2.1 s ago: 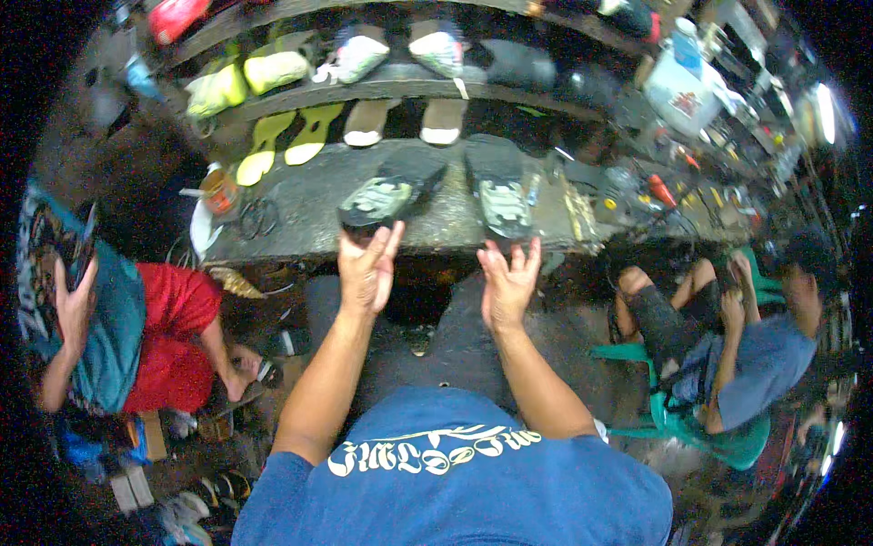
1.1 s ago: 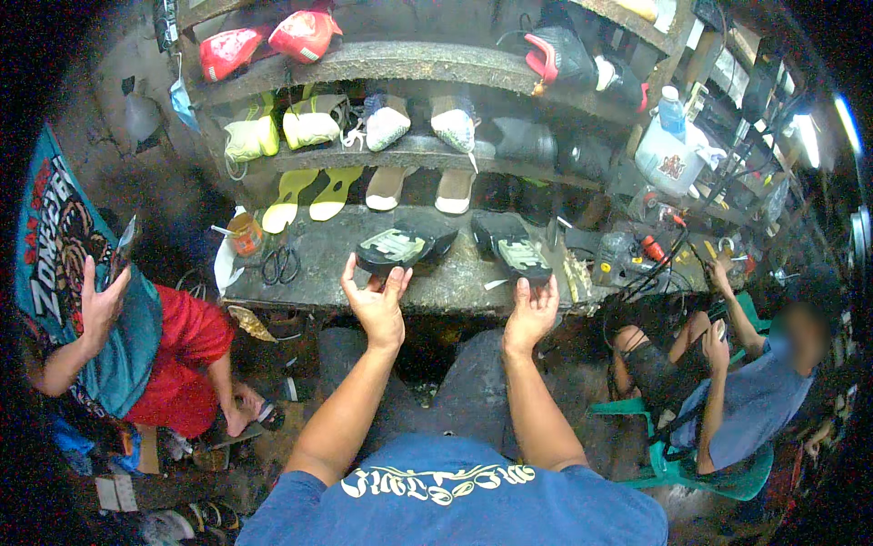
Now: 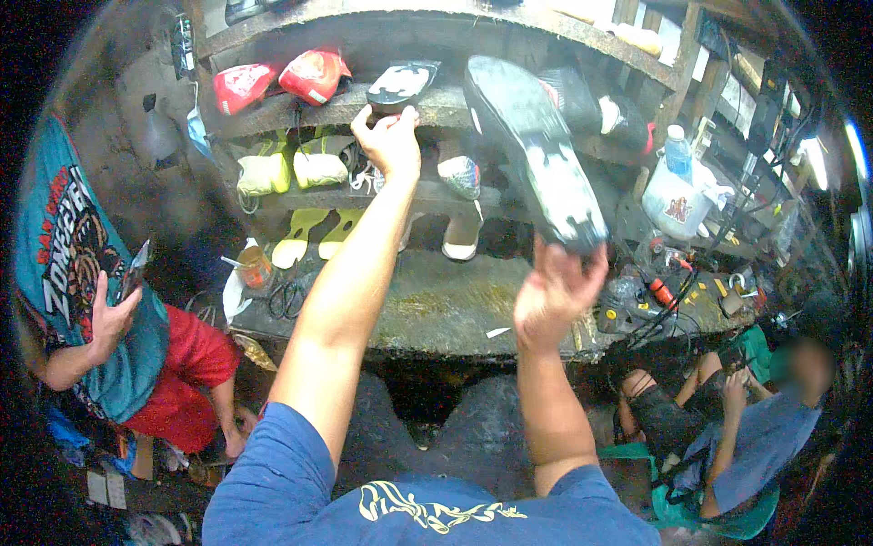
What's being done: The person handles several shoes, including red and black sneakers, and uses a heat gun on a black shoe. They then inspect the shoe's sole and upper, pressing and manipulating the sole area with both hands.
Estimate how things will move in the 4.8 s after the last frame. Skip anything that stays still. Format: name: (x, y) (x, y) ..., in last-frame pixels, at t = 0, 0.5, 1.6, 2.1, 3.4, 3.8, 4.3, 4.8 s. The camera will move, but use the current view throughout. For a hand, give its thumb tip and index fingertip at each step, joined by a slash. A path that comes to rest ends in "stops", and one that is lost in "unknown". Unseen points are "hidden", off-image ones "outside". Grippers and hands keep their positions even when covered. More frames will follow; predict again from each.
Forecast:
black sole with white pattern: (537, 153) (482, 98) stops
red Nike sneaker: (314, 75) (314, 75) (262, 166) (457, 215) (519, 312) stops
red Nike sneaker: (243, 86) (243, 86) (243, 86) (243, 86) (437, 308) (449, 311) stops
left hand: (411, 109)/(369, 107) (413, 115)/(366, 116) (261, 238)/(248, 224) (235, 155)/(246, 153) (409, 340)/(416, 334) (429, 351)/(431, 346) (393, 333)/(394, 323) (295, 14)/(259, 20)
right hand: (549, 256)/(598, 237) (457, 126)/(510, 125) (355, 247)/(350, 236) (506, 282)/(475, 254) (550, 306)/(544, 311) (556, 310)/(551, 313) (581, 343)/(576, 340) (523, 396)/(525, 393)

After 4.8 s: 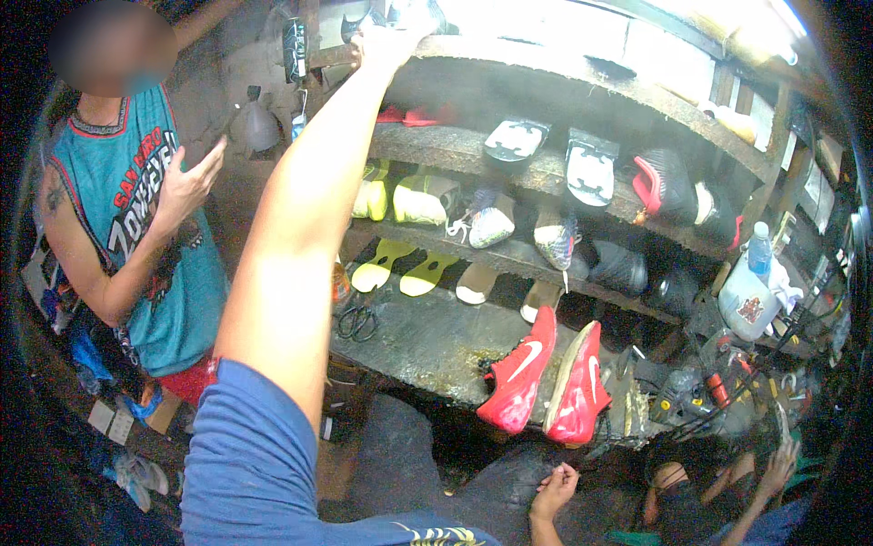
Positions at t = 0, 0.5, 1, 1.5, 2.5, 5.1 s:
black sole with red insert: (416, 16) (348, 144) (442, 358) stops
black sole with red insert: (360, 25) (360, 25) (360, 25) (360, 25) (389, 345) (392, 340)
left hand: (412, 46)/(376, 43) (325, 211)/(295, 187) (438, 404)/(412, 378) (380, 98)/(331, 88) (381, 396)/(348, 367) (253, 519)/(254, 470)
right hand: (560, 467)/(562, 465) (562, 469)/(563, 466) (559, 465)/(562, 462) (559, 466)/(561, 462) (562, 469)/(565, 466) (514, 489)/(485, 477)

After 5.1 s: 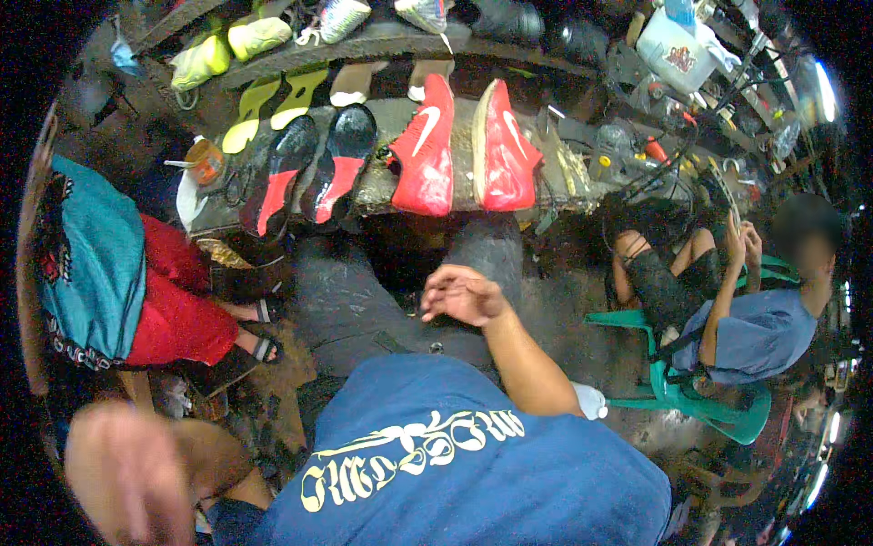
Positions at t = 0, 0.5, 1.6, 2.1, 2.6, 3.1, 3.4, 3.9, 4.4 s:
red Nike sneaker: (503, 152) (503, 152) (499, 103) outside outside outside stops
red Nike sneaker: (426, 152) (426, 153) (151, 72) (90, 85) (121, 40) (154, 3) outside hidden hidden
left hand: (177, 465)/(122, 390) (400, 214)/(400, 166) (116, 198)/(128, 146) (73, 185)/(75, 154) (97, 100)/(101, 88) (126, 37)/(136, 25) (141, 23)/(150, 15) (187, 143)/(182, 131) (298, 233)/(257, 216)
right hand: (473, 282)/(435, 280) (540, 237)/(543, 227) (571, 170)/(545, 151) outside outside (272, 31)/(289, 6) (397, 155)/(403, 129) (442, 240)/(452, 215) (325, 229)/(365, 184)

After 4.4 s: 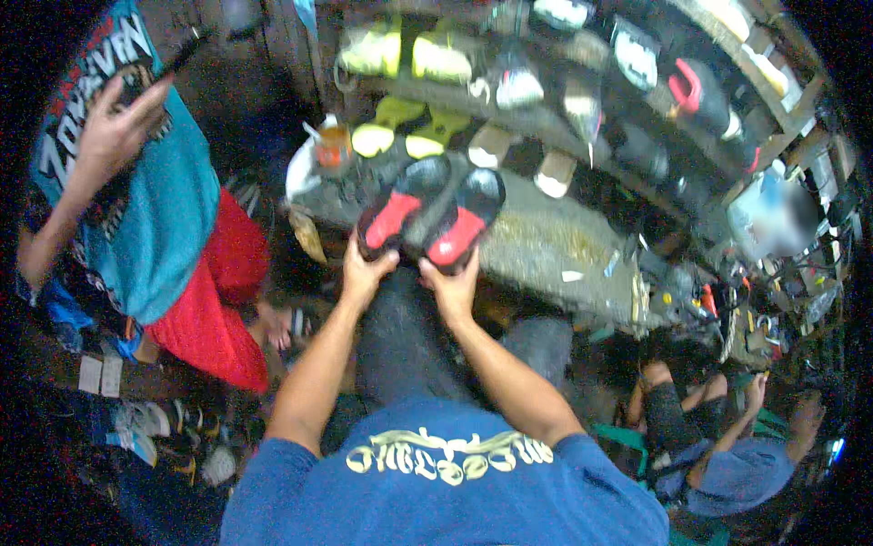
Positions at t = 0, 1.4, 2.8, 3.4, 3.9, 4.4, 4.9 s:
black sole with red insert: (464, 220) outside hidden hidden hidden hidden hidden
black sole with red insert: (402, 206) outside hidden hidden hidden hidden hidden
black sole with yellow insert: hidden hidden (629, 212) (623, 218) (520, 247) stops
black sneaker: (687, 190) (687, 190) (687, 190) (687, 190) (687, 190) (683, 198) (608, 300)
left hand: (396, 256)/(362, 221) outside (411, 310)/(403, 301) (410, 308)/(402, 300) (409, 305)/(401, 297) (529, 291)/(535, 237) (506, 295)/(512, 236)
right hand: (425, 266)/(473, 242) (493, 74)/(494, 63) (639, 268)/(640, 266) (593, 221)/(596, 218) (677, 208)/(663, 212) (695, 223)/(684, 218) (605, 365)/(585, 342)

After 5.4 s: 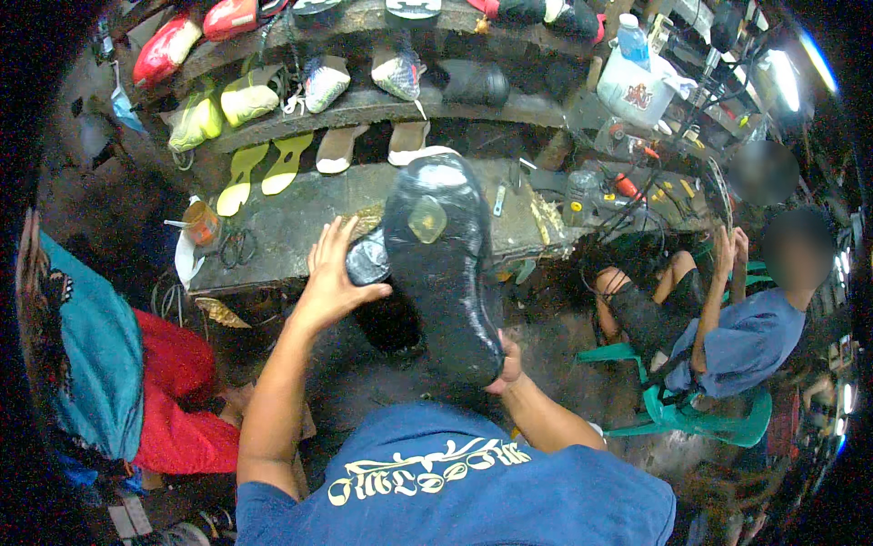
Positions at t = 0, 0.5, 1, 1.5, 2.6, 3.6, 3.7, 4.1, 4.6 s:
black sneaker: (442, 270) (266, 334) (240, 307) (240, 328) (269, 338) (359, 382) (363, 381) (391, 362) (391, 362)
gray heat gun: (587, 195) (587, 195) (587, 195) (595, 201) (597, 174) (521, 234) (519, 232) (510, 236) (510, 236)
left hand: (378, 292)/(352, 218) (262, 376)/(305, 326) (230, 334)/(270, 296) (232, 336)/(271, 308) (217, 359)/(300, 317) (352, 381)/(366, 350) (362, 380)/(374, 346) (464, 268)/(474, 237) (525, 267)/(517, 226)
right hand: (496, 327)/(453, 323) (531, 212)/(525, 203) (609, 194)/(608, 185) (626, 216)/(633, 205) (619, 251)/(626, 241) (533, 276)/(540, 280) (531, 278)/(536, 281) (515, 284)/(518, 281) (509, 291)/(514, 285)

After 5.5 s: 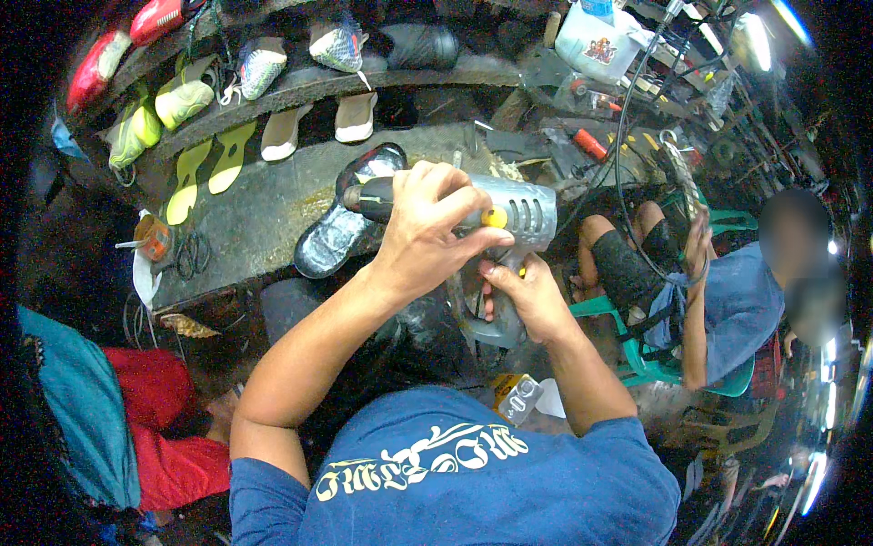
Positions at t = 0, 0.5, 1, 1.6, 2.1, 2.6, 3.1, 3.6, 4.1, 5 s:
black sneaker: (368, 362) (368, 362) (302, 371) (237, 366) (260, 361) (225, 387) (214, 394) (222, 387) (221, 370) (199, 355)
gray heat gun: (477, 212) (520, 159) (452, 127) (416, 136) (404, 151) (359, 173) (338, 183) (374, 144) (436, 120) (474, 195)
left hand: (501, 243)/(484, 209) (338, 309)/(331, 302) (309, 367)/(319, 339) (209, 392)/(228, 349) (260, 393)/(254, 353) (219, 406)/(247, 350) (206, 418)/(231, 348) (199, 394)/(232, 346) (209, 369)/(238, 332) (250, 329)/(236, 284)
right hand: (484, 269)/(481, 262) (531, 203)/(542, 184) (470, 161)/(482, 142) (436, 163)/(453, 162) (430, 179)/(444, 168) (392, 196)/(405, 183) (368, 190)/(390, 169) (409, 150)/(432, 128) (461, 137)/(476, 114) (509, 236)/(509, 197)

